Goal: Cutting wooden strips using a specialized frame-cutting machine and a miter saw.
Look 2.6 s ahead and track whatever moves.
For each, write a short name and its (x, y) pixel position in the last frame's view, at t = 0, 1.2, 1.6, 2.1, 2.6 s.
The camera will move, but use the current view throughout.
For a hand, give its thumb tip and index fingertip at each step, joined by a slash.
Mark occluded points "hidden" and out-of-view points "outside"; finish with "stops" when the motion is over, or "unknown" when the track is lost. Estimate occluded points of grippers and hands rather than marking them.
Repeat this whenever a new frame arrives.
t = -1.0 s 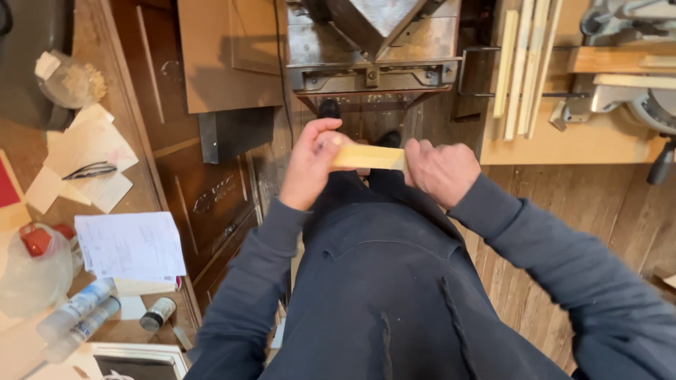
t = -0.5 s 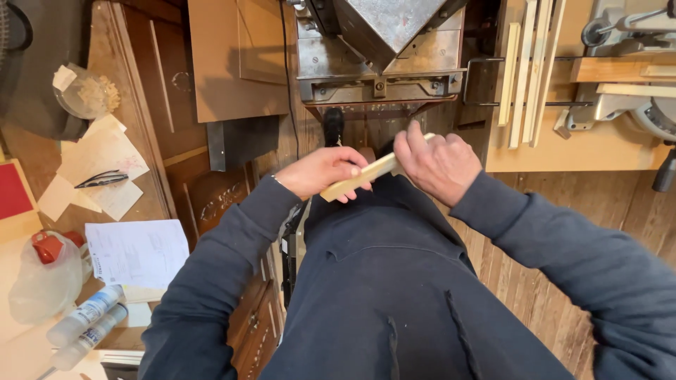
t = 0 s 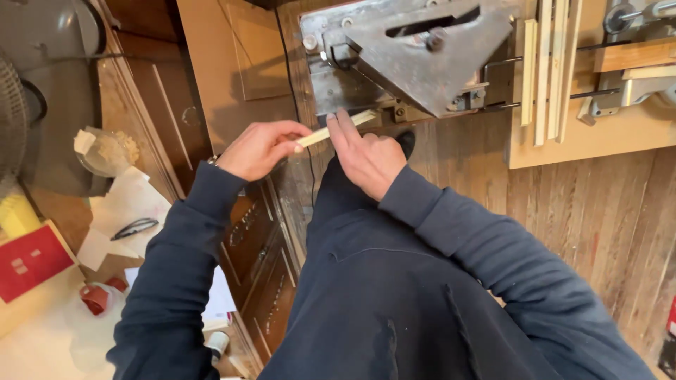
pale wooden strip: (336, 129) (335, 113) (342, 112) (339, 113) (341, 101)
left hand: (297, 147)/(309, 134) (280, 129)/(271, 115) (293, 120)/(288, 114) (274, 119)/(271, 103) (311, 111)/(324, 99)
right hand: (349, 146)/(337, 115) (338, 141)/(344, 108) (340, 146)/(345, 112) (340, 143)/(349, 104) (338, 132)/(347, 92)

